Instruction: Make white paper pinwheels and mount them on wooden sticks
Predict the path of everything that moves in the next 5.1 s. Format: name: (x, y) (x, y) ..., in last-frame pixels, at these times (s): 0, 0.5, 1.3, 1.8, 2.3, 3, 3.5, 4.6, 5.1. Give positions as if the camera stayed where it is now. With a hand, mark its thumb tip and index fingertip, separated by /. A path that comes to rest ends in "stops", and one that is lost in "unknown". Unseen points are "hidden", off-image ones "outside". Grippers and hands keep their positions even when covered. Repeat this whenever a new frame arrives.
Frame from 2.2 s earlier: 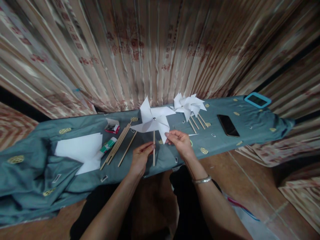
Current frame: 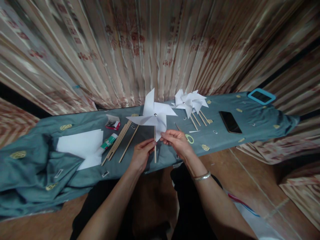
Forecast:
right hand: (160, 133)/(162, 138) (162, 133)/(164, 140) (173, 126)/(174, 129) (159, 136)/(160, 139) (152, 139)/(158, 144) (178, 122)/(178, 123) (169, 131)/(170, 133) (154, 140)/(157, 144) (154, 149)/(156, 152)

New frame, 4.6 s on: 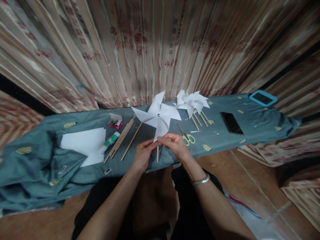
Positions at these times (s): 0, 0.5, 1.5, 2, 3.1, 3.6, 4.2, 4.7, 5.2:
white paper pinwheel on a wooden stick: (158, 116) (153, 115) (180, 106) (177, 107) stops
square white paper sheet: (86, 144) (86, 144) (86, 144) (84, 146) (83, 149) (82, 148) (81, 151) (79, 154) (161, 146)
green and white glue stick: (110, 141) (110, 141) (110, 141) (103, 141) (107, 134) stops
left hand: (161, 142)/(160, 140) (161, 140)/(159, 138) (97, 164)/(98, 152) (84, 160)/(90, 158) (80, 160)/(83, 159) (88, 165)/(93, 163) (79, 160)/(70, 175) (60, 175)/(74, 174) (165, 157)/(166, 153)
right hand: (156, 138)/(159, 142) (156, 148)/(158, 150) (183, 122)/(184, 124) (116, 143)/(108, 133) (123, 140)/(120, 135) (123, 155)/(119, 151) (127, 151)/(125, 149) (142, 153)/(138, 149) (175, 145)/(175, 131)

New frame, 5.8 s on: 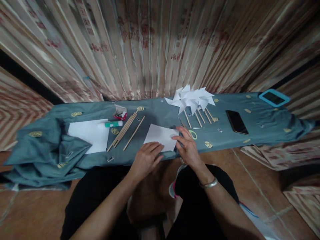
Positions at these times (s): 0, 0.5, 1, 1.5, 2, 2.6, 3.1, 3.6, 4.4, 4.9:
square white paper sheet: (162, 138) (161, 141) (160, 139) (157, 136) (155, 135) (155, 136) (154, 135) (157, 138) (156, 139) (156, 146)
left hand: (162, 154)/(164, 147) (152, 153)/(155, 151) (152, 155)/(155, 153) (150, 150)/(154, 138) (157, 155)/(158, 142) (157, 157)/(157, 143) (156, 156)/(157, 143) (141, 170)/(145, 155) (146, 163)/(145, 149) (143, 146)/(140, 134)
right hand: (177, 141)/(171, 139) (177, 150)/(174, 147) (172, 144)/(171, 145) (165, 131)/(164, 131) (160, 129)/(159, 130) (160, 130)/(160, 128) (159, 135)/(163, 125) (175, 132)/(179, 124) (156, 159)/(149, 148) (166, 152)/(159, 142)

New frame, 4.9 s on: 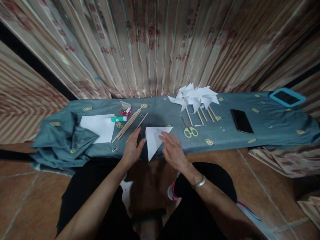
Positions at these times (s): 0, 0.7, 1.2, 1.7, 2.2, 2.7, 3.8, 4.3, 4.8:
square white paper sheet: (156, 139) (159, 131) (163, 133) (160, 136) (159, 142) (159, 136) stops
left hand: (144, 139)/(142, 128) (155, 145)/(159, 131) (149, 143)/(154, 140) (148, 155)/(154, 139) (146, 143)/(151, 143) (148, 142)/(150, 137) (161, 151)/(163, 137) stops
right hand: (165, 146)/(159, 136) (170, 135)/(164, 134) (172, 149)/(168, 142) (164, 146)/(160, 143) (168, 148)/(162, 147) (170, 141)/(171, 131) (172, 138)/(169, 135) (172, 137)/(170, 136) (166, 140)/(169, 135)

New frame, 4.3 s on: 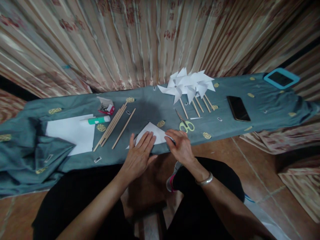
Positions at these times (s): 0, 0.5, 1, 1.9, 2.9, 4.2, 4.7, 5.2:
square white paper sheet: (153, 135) (152, 135) (152, 137) (148, 139) (141, 136) (165, 158) (154, 146) (131, 126)
left hand: (156, 154)/(156, 138) (156, 154)/(156, 138) (140, 158)/(142, 142) (131, 166)/(132, 150) (106, 135)/(121, 132) (150, 153)/(148, 151) (139, 150)/(136, 148) (123, 144)/(120, 136)
right hand: (166, 137)/(163, 134) (160, 140)/(162, 133) (173, 138)/(175, 127) (167, 132)/(165, 126) (165, 148)/(162, 147) (169, 136)/(168, 134) (195, 129)/(193, 138) (181, 127)/(181, 125)

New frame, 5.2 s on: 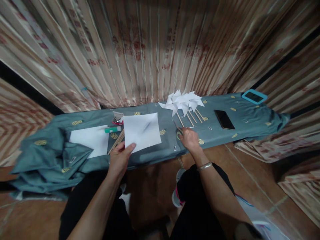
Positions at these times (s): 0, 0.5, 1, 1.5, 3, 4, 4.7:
square white paper sheet: (142, 131) (142, 116) (139, 117) (148, 123) (147, 116) (147, 116) (149, 118)
scissors with light green handles: (179, 132) (176, 136) (166, 149) (160, 142) (163, 144) stops
left hand: (137, 144)/(133, 140) (137, 124)/(134, 122) (128, 119)/(126, 119) (138, 122)/(137, 122) (138, 120)/(136, 120) (138, 120)/(136, 120) (139, 122)/(137, 120)
right hand: (180, 135)/(179, 133) (178, 141)/(177, 137) (167, 145)/(161, 147) (161, 143)/(156, 142) (162, 149)/(155, 143) (160, 151)/(156, 144) (160, 150)/(156, 144)

